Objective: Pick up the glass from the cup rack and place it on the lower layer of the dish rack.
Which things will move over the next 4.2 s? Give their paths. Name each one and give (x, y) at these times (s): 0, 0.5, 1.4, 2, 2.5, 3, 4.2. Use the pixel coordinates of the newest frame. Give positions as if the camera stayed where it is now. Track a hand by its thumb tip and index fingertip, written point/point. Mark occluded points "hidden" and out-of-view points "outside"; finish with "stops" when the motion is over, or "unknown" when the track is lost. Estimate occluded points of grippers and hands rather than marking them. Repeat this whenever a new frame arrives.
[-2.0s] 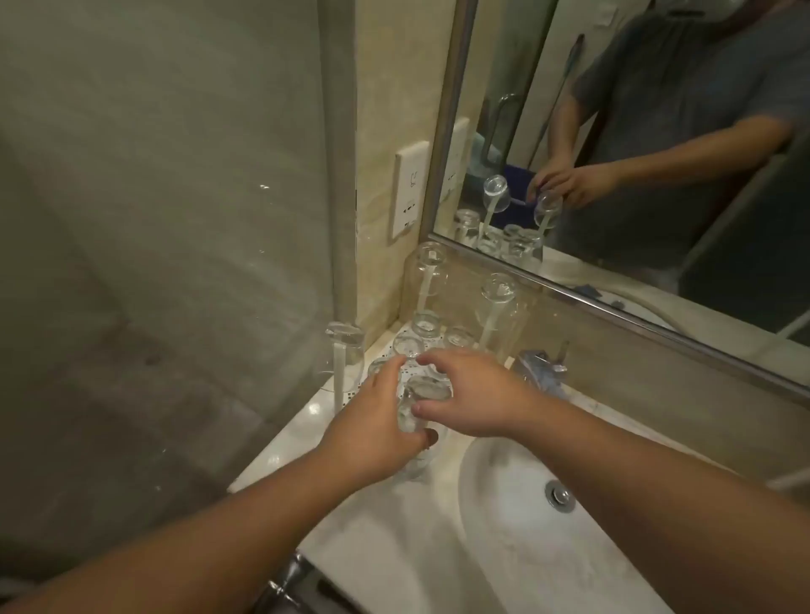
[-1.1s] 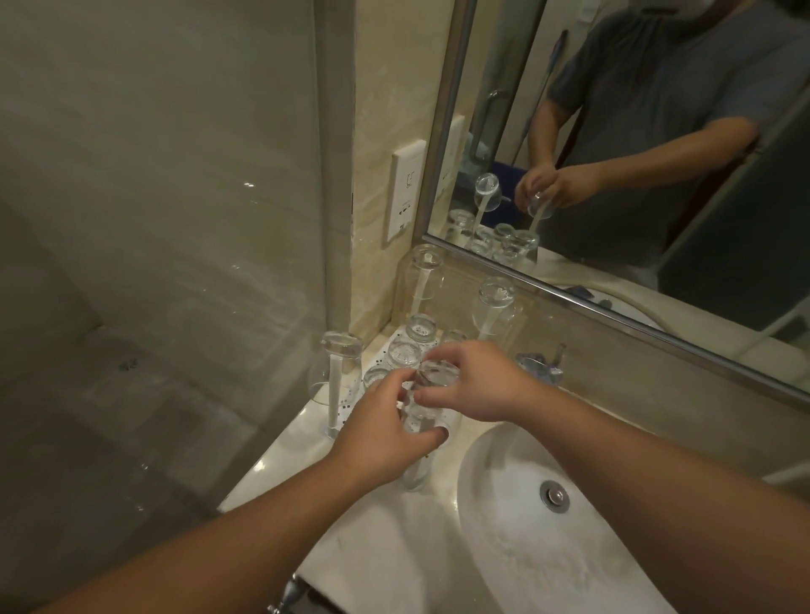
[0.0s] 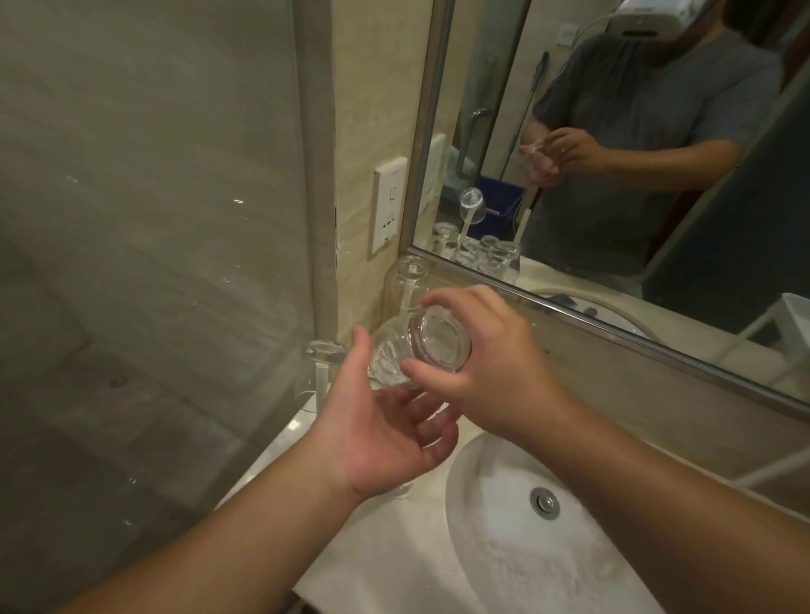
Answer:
clear drinking glass: (418, 347) (423, 338) (516, 392) (798, 534) outside outside outside
left hand: (367, 316)/(447, 374) (394, 302)/(419, 332) (536, 414)/(500, 342) outside/(745, 477) outside outside outside/(789, 587)
right hand: (404, 363)/(420, 304) (414, 374)/(438, 310) (484, 428)/(527, 361) (727, 569)/(765, 501) outside outside outside

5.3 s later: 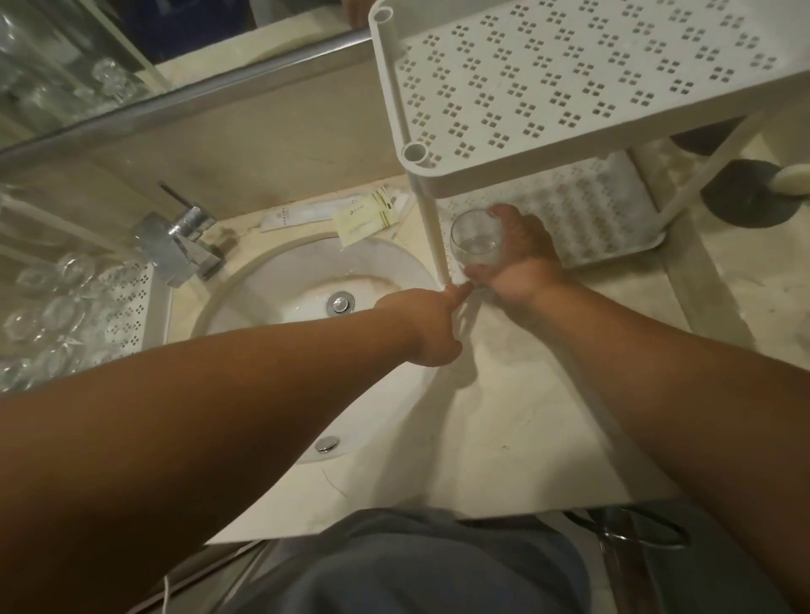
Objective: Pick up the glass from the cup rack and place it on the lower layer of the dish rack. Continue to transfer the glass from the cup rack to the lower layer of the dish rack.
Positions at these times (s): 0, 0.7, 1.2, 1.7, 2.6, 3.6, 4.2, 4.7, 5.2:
clear drinking glass: (477, 241) (470, 207) (463, 207) (460, 215) (451, 194) stops
left hand: (455, 335)/(470, 271) (442, 329)/(474, 267) (444, 329)/(473, 270) (445, 329)/(468, 270) (404, 341)/(413, 300) outside outside outside outside
right hand: (464, 268)/(487, 209) (450, 222)/(494, 198) (459, 208)/(468, 201) (449, 231)/(459, 200) (453, 281)/(456, 258) outside outside outside outside

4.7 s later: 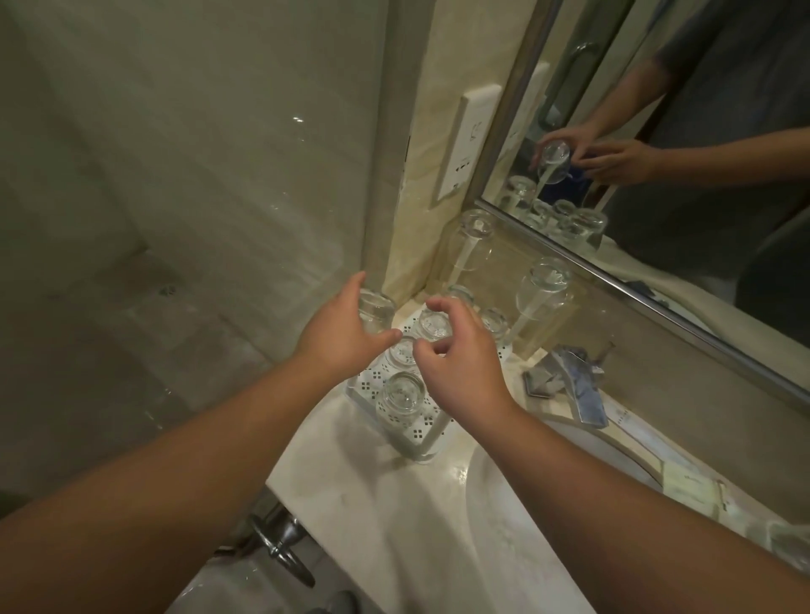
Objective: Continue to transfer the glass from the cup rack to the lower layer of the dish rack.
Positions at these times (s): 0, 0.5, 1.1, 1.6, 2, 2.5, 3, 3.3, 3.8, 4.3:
clear drinking glass: (371, 315) (379, 294) (477, 295) (497, 319) (513, 348) (547, 371) (655, 444) (772, 552) outside outside
left hand: (400, 332)/(362, 272) (407, 309)/(383, 252) (514, 309)/(500, 232) (539, 358)/(511, 249) (528, 405)/(525, 279) (568, 439)/(538, 318) (666, 503)/(647, 382) (768, 609)/(759, 488) outside outside
right hand: (420, 338)/(424, 302) (423, 343)/(424, 300) (500, 305)/(443, 302) (540, 314)/(489, 329) (520, 346)/(516, 303) (510, 402)/(556, 288) (620, 467)/(678, 386) (751, 578)/(796, 497) outside outside

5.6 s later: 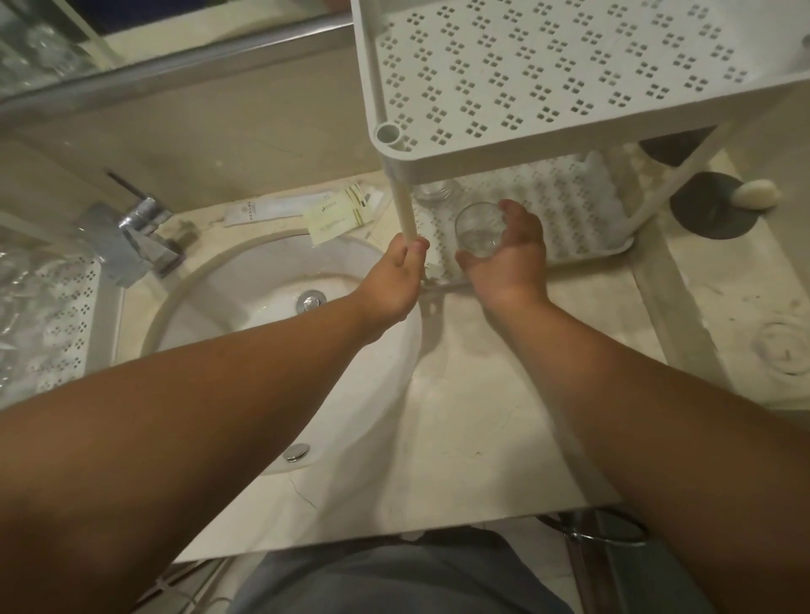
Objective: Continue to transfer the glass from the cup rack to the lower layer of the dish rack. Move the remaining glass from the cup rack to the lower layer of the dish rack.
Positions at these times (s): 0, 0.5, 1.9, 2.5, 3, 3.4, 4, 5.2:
clear drinking glass: (480, 230) (485, 206) (481, 188) (470, 177) stops
left hand: (418, 235)/(428, 243) (420, 238)/(431, 248) (418, 239)/(427, 254) (380, 265)/(368, 238) (235, 336)/(230, 308) (18, 348)/(4, 302) outside outside
right hand: (459, 250)/(502, 203) (462, 225)/(506, 178) (453, 221)/(468, 186) (458, 239)/(471, 212) (329, 318)/(334, 296) (105, 329)/(84, 297) outside outside

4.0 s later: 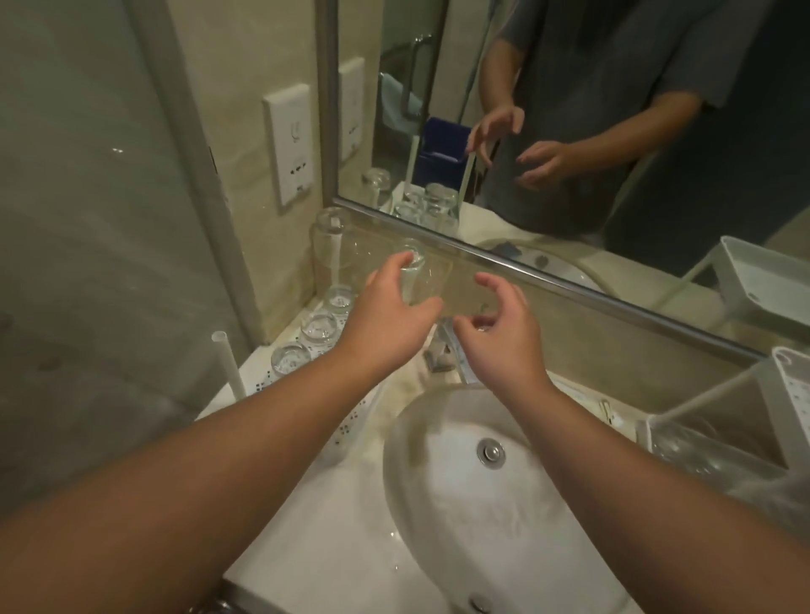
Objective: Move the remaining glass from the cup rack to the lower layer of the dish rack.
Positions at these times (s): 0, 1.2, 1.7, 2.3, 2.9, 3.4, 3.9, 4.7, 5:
clear drinking glass: (411, 262) (406, 258) (420, 249) (417, 298) (456, 283) (497, 316) (615, 403) (783, 575) outside
left hand: (435, 296)/(411, 246) (371, 240)/(383, 259) (389, 261)/(422, 300) (386, 270)/(446, 326) (468, 249)/(429, 259) (531, 335)/(489, 289) (659, 435)/(618, 378) outside/(787, 541) outside/(801, 550)
right hand: (457, 319)/(468, 275) (393, 259)/(415, 237) (401, 245)/(426, 207) (409, 321)/(429, 254) (427, 323)/(485, 249) (474, 357)/(527, 289) (597, 439)/(638, 385) (747, 592)/(795, 556) (784, 609)/outside

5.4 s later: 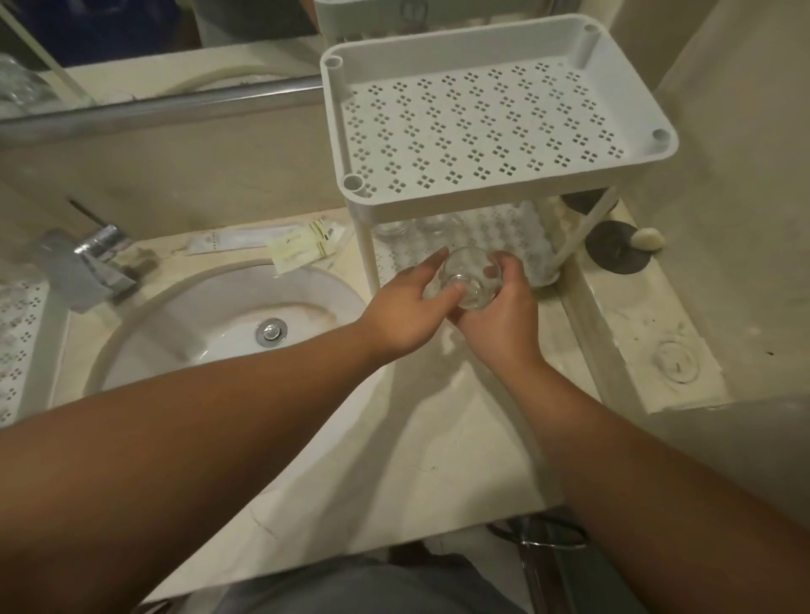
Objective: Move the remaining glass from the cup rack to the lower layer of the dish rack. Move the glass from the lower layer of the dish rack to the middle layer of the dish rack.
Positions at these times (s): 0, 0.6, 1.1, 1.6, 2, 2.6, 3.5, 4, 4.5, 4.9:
clear drinking glass: (470, 279) (483, 251) (482, 252) (481, 230) (485, 219) (481, 216) (473, 214) stops
left hand: (463, 279)/(443, 247) (436, 336)/(427, 304) (433, 325)/(428, 307) (432, 315)/(431, 301) (434, 315)/(431, 303) (434, 316)/(432, 306) (429, 321)/(428, 307) (407, 347)/(405, 317) (248, 355)/(242, 316) (10, 364)/outside
right hand: (438, 299)/(489, 254) (455, 269)/(502, 235) (460, 268)/(503, 241) (459, 250)/(500, 227) (466, 234)/(505, 223) (465, 235)/(500, 217) (464, 243)/(491, 212) (449, 296)/(452, 271) (316, 372)/(313, 334) (93, 366)/(61, 314)

